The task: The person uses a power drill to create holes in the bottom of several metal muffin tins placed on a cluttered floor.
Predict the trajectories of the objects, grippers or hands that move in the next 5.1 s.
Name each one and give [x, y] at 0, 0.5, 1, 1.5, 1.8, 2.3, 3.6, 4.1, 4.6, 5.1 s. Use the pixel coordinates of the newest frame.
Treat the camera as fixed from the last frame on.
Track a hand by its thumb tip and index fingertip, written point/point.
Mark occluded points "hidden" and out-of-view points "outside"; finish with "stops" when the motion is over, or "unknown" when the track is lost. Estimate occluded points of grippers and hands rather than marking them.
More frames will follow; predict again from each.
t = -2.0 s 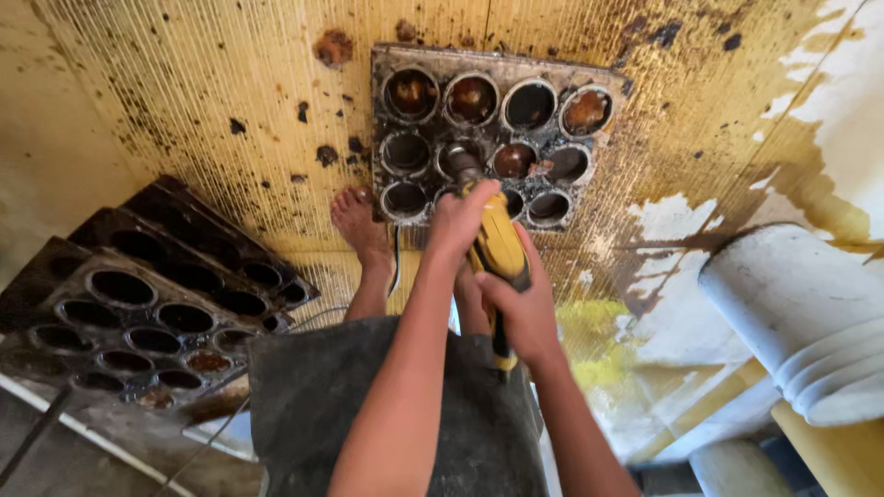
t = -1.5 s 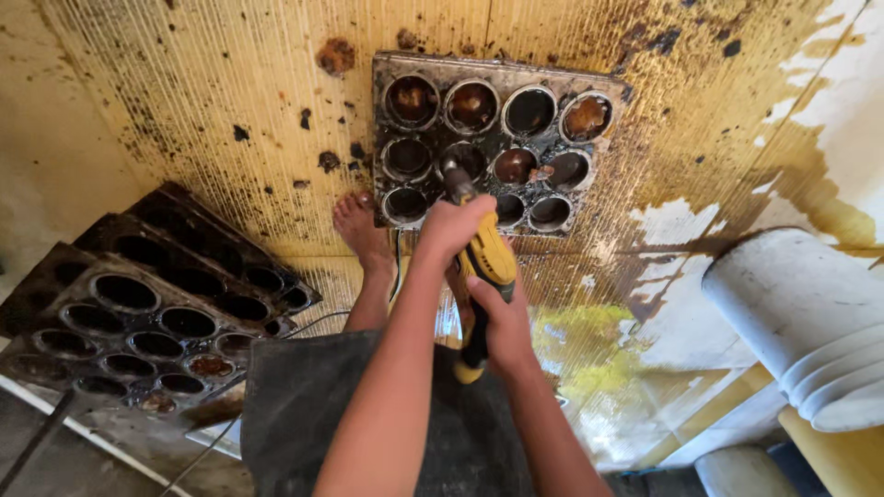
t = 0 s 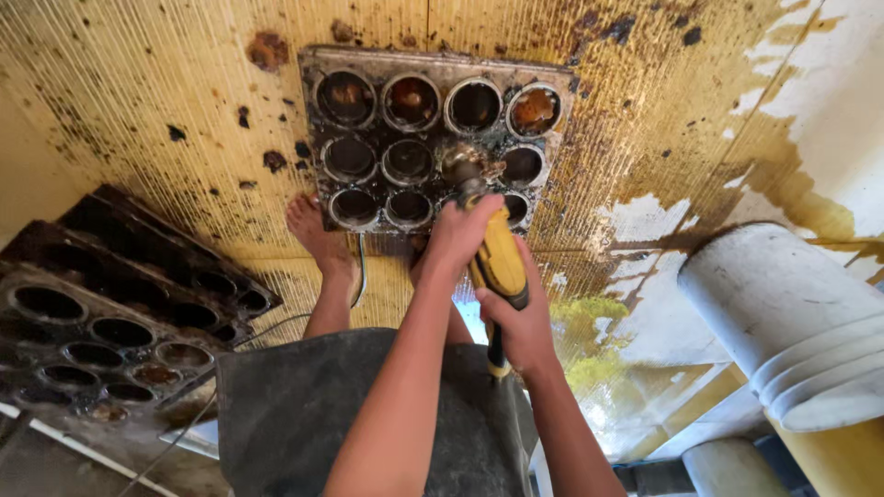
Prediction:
yellow and black power drill: [499, 253] [496, 252] [507, 257] [508, 248] [499, 247] [510, 267] [547, 259] [558, 254] [549, 255] [541, 259]
left hand: [499, 201]/[492, 220] [502, 198]/[495, 222] [514, 204]/[496, 226] [506, 188]/[490, 212] [502, 190]/[485, 211] [510, 208]/[494, 235] [554, 201]/[533, 223] [555, 202]/[530, 223] [552, 201]/[529, 223] [550, 206]/[521, 227]
right hand: [476, 298]/[510, 241] [481, 288]/[510, 239] [493, 286]/[516, 251] [492, 282]/[523, 230] [486, 281]/[515, 232] [494, 296]/[521, 249] [538, 286]/[558, 247] [541, 281]/[538, 262] [537, 282]/[542, 255] [534, 286]/[542, 263]

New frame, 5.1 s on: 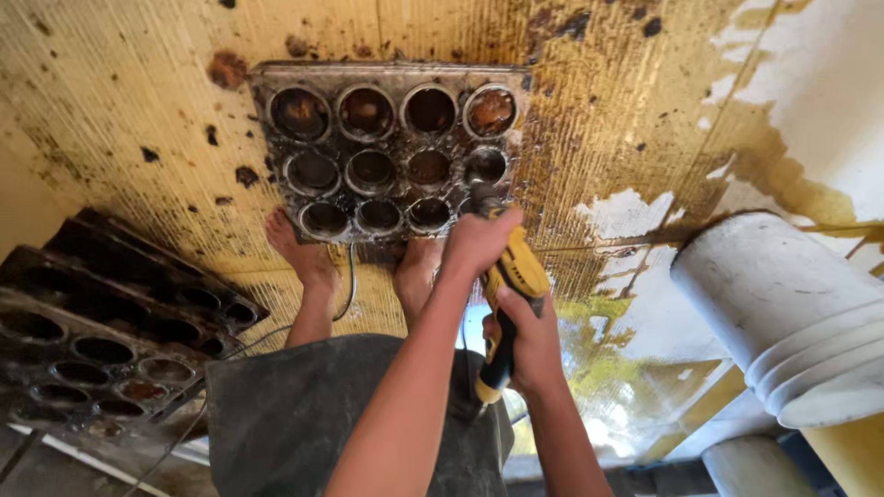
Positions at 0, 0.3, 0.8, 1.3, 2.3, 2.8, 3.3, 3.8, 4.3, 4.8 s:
yellow and black power drill: [518, 268] [523, 275] [524, 267] [523, 266] [538, 206] [555, 193] [561, 197] [577, 198] [565, 191] [567, 186]
left hand: [525, 214]/[500, 235] [532, 220]/[505, 238] [529, 210]/[498, 228] [524, 207]/[500, 229] [540, 139]/[517, 172] [544, 134]/[530, 171] [560, 150]/[552, 170] [569, 147]/[558, 161] [560, 144]/[550, 158] [559, 142]/[553, 157]
right hand: [507, 297]/[518, 273] [511, 296]/[502, 287] [522, 287]/[511, 273] [513, 299]/[528, 264] [513, 233]/[550, 176] [528, 229]/[528, 194] [551, 215]/[546, 195] [558, 220]/[559, 198] [551, 217]/[538, 198] [557, 210]/[540, 205]

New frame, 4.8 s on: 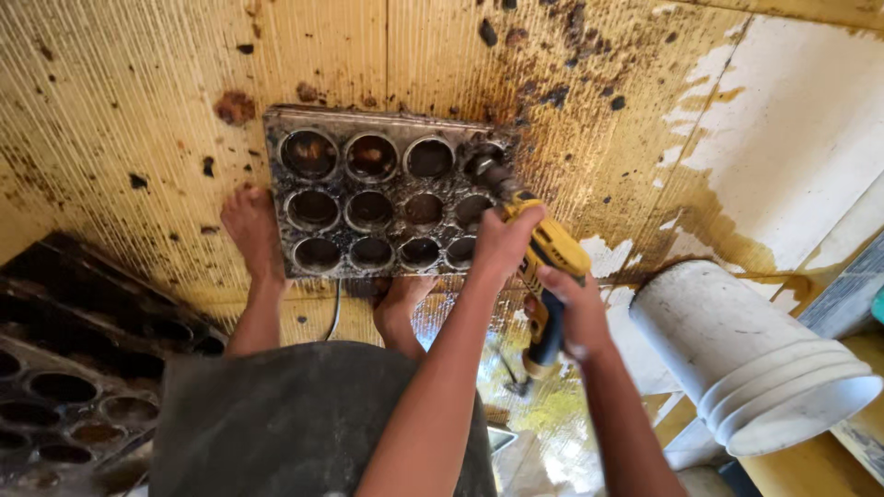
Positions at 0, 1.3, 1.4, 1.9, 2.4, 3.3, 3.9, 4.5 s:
yellow and black power drill: [550, 246] [507, 273] [513, 267] [509, 268] [518, 266] [504, 257] [511, 256] [507, 268]
left hand: [542, 207]/[535, 220] [507, 230]/[483, 235] [506, 226]/[482, 233] [505, 225]/[489, 233] [511, 225]/[494, 230] [506, 220]/[490, 224] [509, 219]/[499, 228] [503, 225]/[475, 230]
right hand: [544, 267]/[526, 262] [496, 295]/[497, 270] [498, 296]/[502, 262] [492, 290]/[499, 264] [507, 287]/[497, 276] [495, 286]/[502, 256] [503, 277]/[493, 272] [498, 284]/[482, 278]

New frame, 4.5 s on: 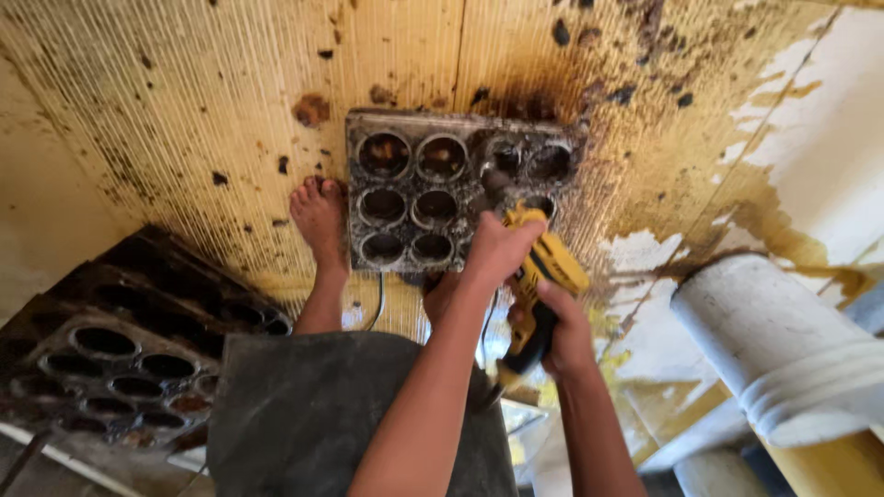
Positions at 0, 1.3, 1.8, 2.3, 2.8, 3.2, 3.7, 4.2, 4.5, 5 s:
yellow and black power drill: [547, 262] [550, 245] [550, 256] [502, 262] [493, 259] [499, 258] [505, 240] [491, 268] [495, 261] [500, 252]
left hand: [543, 220]/[513, 224] [547, 208]/[515, 214] [548, 230]/[515, 231] [494, 229]/[475, 227] [488, 217]/[485, 227] [495, 223]/[492, 227] [497, 213]/[493, 227] [491, 229]/[481, 239] [494, 224]/[483, 234] [492, 216]/[484, 222]
right hand: [540, 278]/[523, 272] [534, 265]/[526, 256] [545, 282]/[524, 277] [475, 293]/[505, 249] [478, 281]/[474, 275] [476, 285]/[479, 267] [480, 275]/[475, 267] [476, 281]/[461, 278] [479, 277]/[470, 272] [485, 279]/[476, 271]

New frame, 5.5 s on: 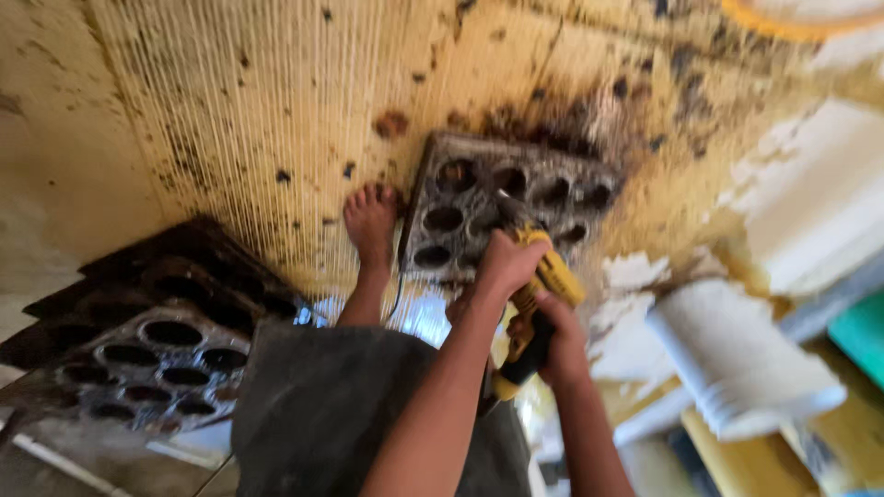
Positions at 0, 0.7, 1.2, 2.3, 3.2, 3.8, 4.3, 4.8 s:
yellow and black power drill: [548, 273] [500, 262] [506, 263] [519, 268] [530, 286] [719, 252] [809, 264] [691, 354]
grimy twelve-cup metal muffin tin: [157, 370] [157, 370] [157, 370] [157, 370] [157, 370] [157, 370] [330, 114] [411, 263]
left hand: [550, 244]/[520, 242] [495, 228]/[474, 227] [503, 232]/[487, 232] [513, 230]/[490, 226] [534, 249]/[517, 246] [532, 214]/[531, 213] [295, 195]/[308, 192] [376, 339]/[380, 329]
right hand: [544, 301]/[534, 288] [482, 295]/[501, 248] [492, 292]/[514, 244] [502, 285]/[498, 272] [512, 304]/[518, 280] [684, 294]/[713, 261] [763, 279]/[769, 232] [718, 399]/[682, 347]

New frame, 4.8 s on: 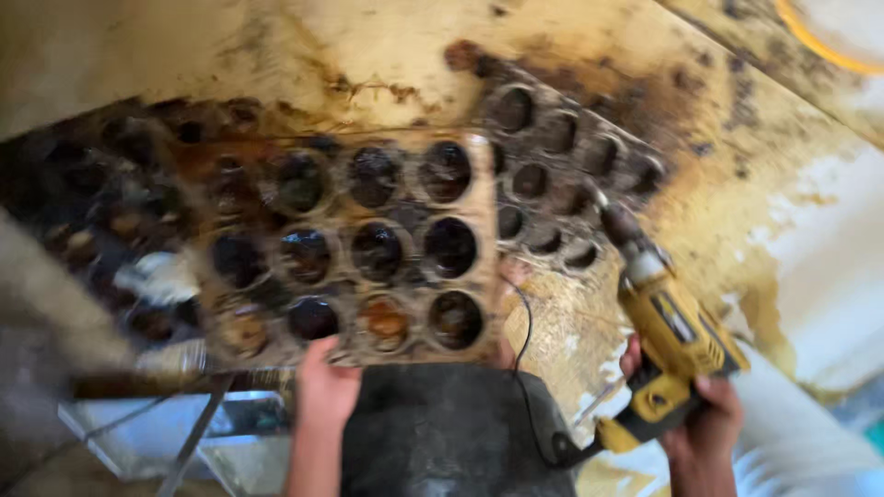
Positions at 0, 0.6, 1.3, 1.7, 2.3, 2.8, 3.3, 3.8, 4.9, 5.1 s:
yellow and black power drill: [670, 331] [664, 391] [542, 309] [551, 305] [532, 317] [519, 301] [514, 298] [522, 297] [514, 299] [507, 313]
grimy twelve-cup metal muffin tin: [343, 251] [512, 155] [528, 179] stops
left hand: [329, 339]/[335, 329] [453, 225]/[457, 234] [538, 273]/[537, 269] [546, 272]/[532, 270] [537, 288]/[523, 279] [514, 273]/[503, 267] [521, 268]/[508, 257] [523, 261]/[503, 248] [516, 262]/[484, 255] [504, 280]/[482, 268]
right hand: [701, 381]/[661, 324] [676, 448]/[667, 385] [529, 355]/[557, 294] [532, 348]/[564, 291] [518, 374]/[549, 308] [504, 350]/[534, 288] [500, 349]/[532, 289] [503, 341]/[538, 285] [498, 337]/[533, 286] [489, 366]/[526, 300]

